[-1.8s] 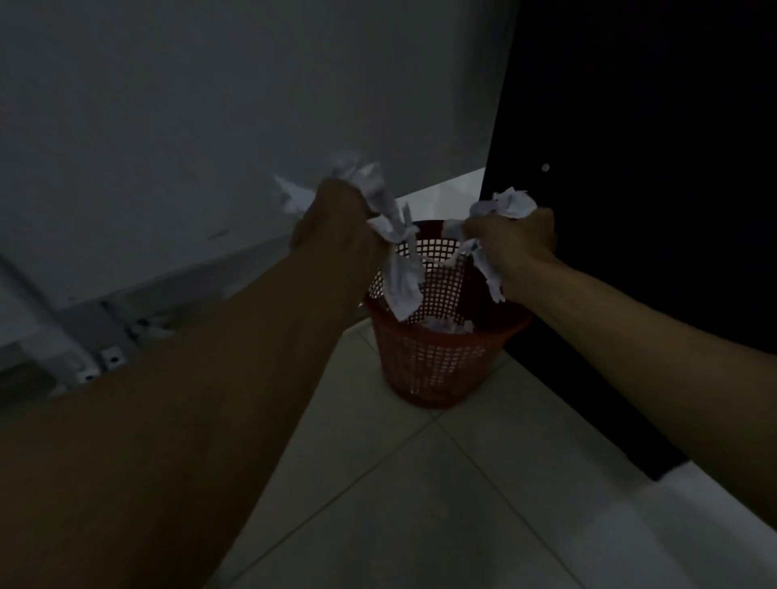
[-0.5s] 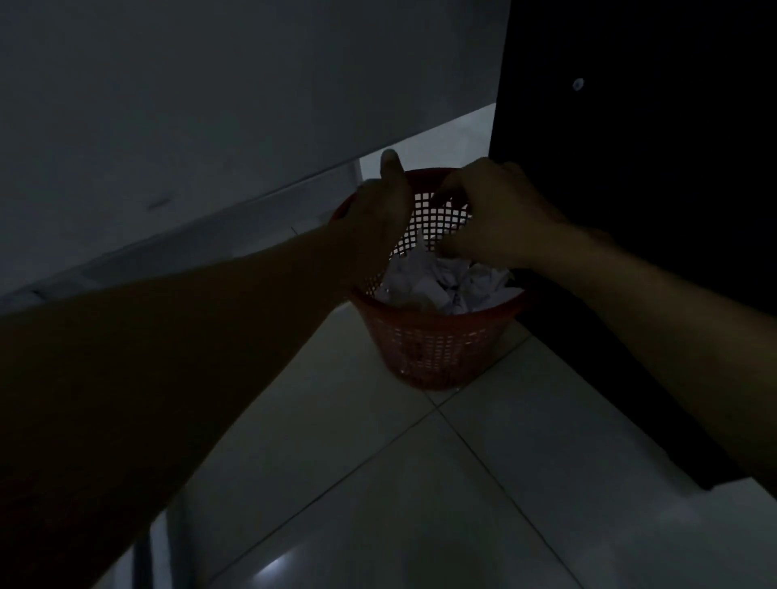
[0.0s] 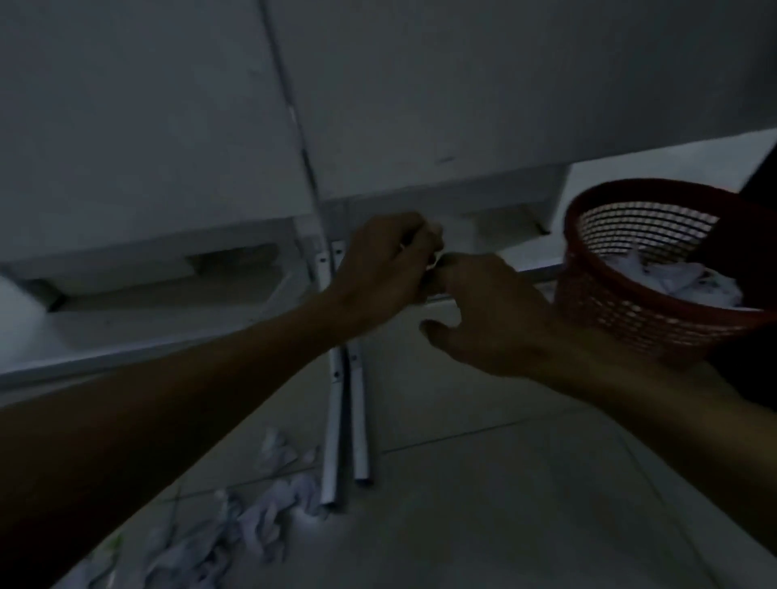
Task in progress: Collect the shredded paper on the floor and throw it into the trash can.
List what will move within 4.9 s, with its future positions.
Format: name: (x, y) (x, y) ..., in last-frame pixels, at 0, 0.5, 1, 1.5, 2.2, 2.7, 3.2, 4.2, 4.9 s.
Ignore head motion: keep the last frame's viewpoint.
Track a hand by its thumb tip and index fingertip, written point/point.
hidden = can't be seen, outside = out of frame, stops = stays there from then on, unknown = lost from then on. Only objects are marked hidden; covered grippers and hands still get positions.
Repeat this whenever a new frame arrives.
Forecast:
small bunch of white paper scraps: (237, 528) (237, 528) (217, 569) (207, 583) outside outside (332, 549) (399, 575) (394, 577)
left hand: (430, 220)/(430, 260) (181, 472)/(185, 447) (74, 567)/(87, 521) outside/(159, 534) outside/(72, 537) outside outside outside outside
right hand: (417, 325)/(411, 299) (231, 581)/(225, 450) outside/(209, 484) outside/(181, 516) outside outside (255, 559)/(274, 570) (348, 538)/(306, 517) (342, 547)/(310, 535)

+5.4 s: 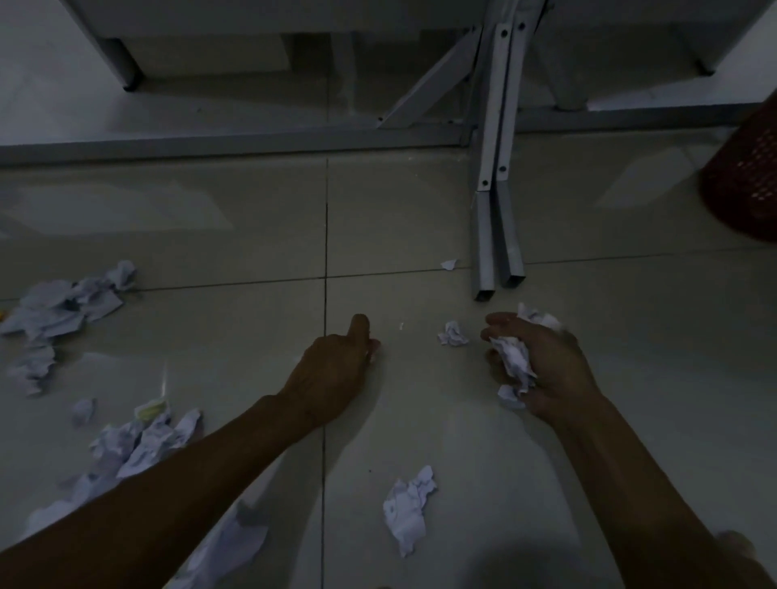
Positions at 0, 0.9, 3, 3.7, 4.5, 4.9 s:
small bunch of white paper scraps: (517, 356) (463, 342) hidden hidden hidden hidden
left hand: (372, 338)/(365, 336) (350, 393)/(357, 366) outside (383, 267)/(381, 279) (352, 275)/(362, 285) (327, 289)/(337, 306)
right hand: (493, 323)/(480, 331) (460, 341)/(458, 349) outside (459, 253)/(447, 250) (397, 267)/(394, 261) (402, 329)/(402, 331)

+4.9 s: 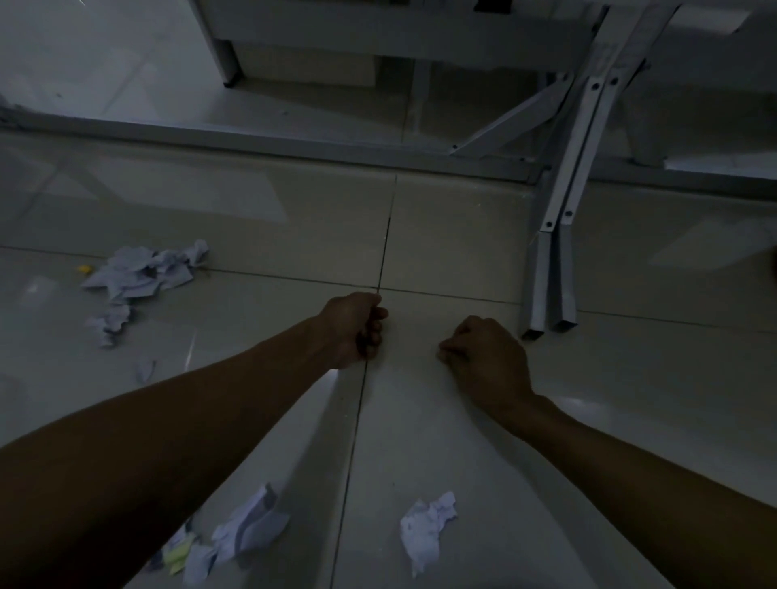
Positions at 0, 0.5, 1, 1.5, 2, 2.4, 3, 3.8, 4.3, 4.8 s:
large bunch of shredded white paper: (182, 549) (182, 549) (182, 549) (182, 549) (182, 549) (94, 528) (101, 496) (81, 524) (115, 433) (226, 371)
left hand: (378, 299)/(386, 318) (400, 330)/(412, 344) (368, 338)/(346, 350) (262, 350)/(236, 373) outside outside (92, 495)/(110, 490) (37, 517)/(64, 513) outside (125, 460)/(83, 430)
right hand: (443, 351)/(442, 352) (398, 337)/(394, 339) outside/(394, 500) (392, 527)/(426, 529) (190, 568)/(229, 482) outside/(197, 461) outside/(118, 437) (102, 525)/(136, 494) (123, 453)/(130, 479) (183, 375)/(216, 355)

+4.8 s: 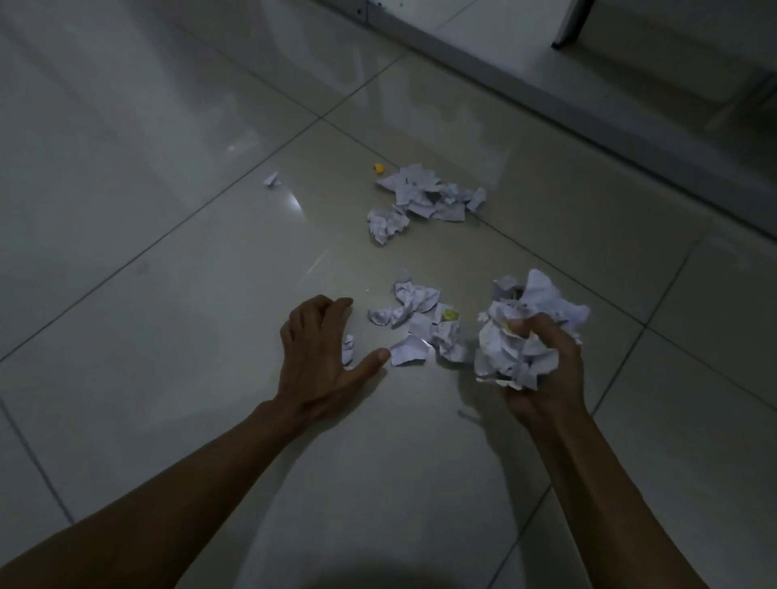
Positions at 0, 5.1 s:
bunch of white and yellow paper scraps: (425, 318) (468, 326)
left hand: (382, 349)/(348, 303) (515, 324)/(530, 335)
right hand: (500, 319)/(505, 310) (531, 289)/(552, 250)

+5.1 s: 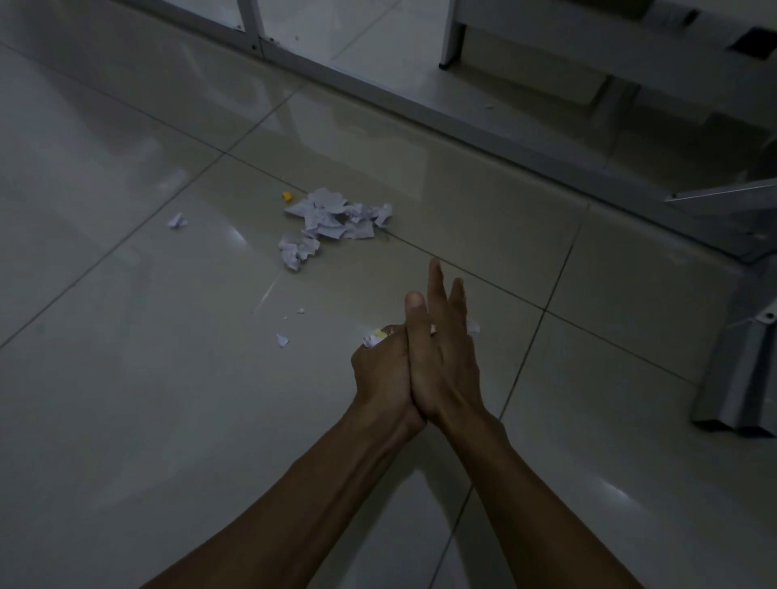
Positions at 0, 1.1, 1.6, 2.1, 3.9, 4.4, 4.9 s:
bunch of white and yellow paper scraps: (382, 338) (280, 333) (223, 346) (171, 358) (186, 358) (200, 351) (211, 314)
left hand: (418, 329)/(432, 337) (294, 296)/(274, 315) unknown
right hand: (412, 297)/(435, 257) (418, 333)/(429, 336) (312, 327)/(303, 323) (286, 311)/(286, 327) (285, 311)/(286, 314) (287, 278)/(292, 281) (313, 242)/(306, 232)

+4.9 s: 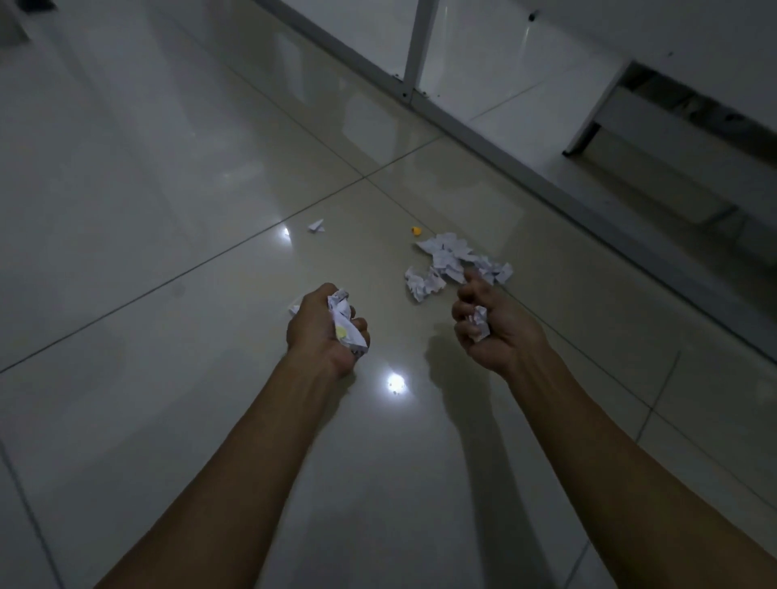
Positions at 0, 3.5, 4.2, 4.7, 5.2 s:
bunch of white and yellow paper scraps: (342, 322) (390, 326) (481, 298) (507, 315) (552, 297)
cluster of torn white paper: (455, 262) (476, 301) (565, 302) (589, 315) (688, 318)
left hand: (348, 287)/(403, 280) (387, 295)/(392, 305) (516, 290)/(465, 294) (513, 311)/(491, 299) (576, 268)/(529, 255)
right hand: (465, 285)/(463, 274) (470, 272)/(475, 290) (566, 272)/(576, 296) (599, 289)/(607, 319) (697, 289)/(713, 334)

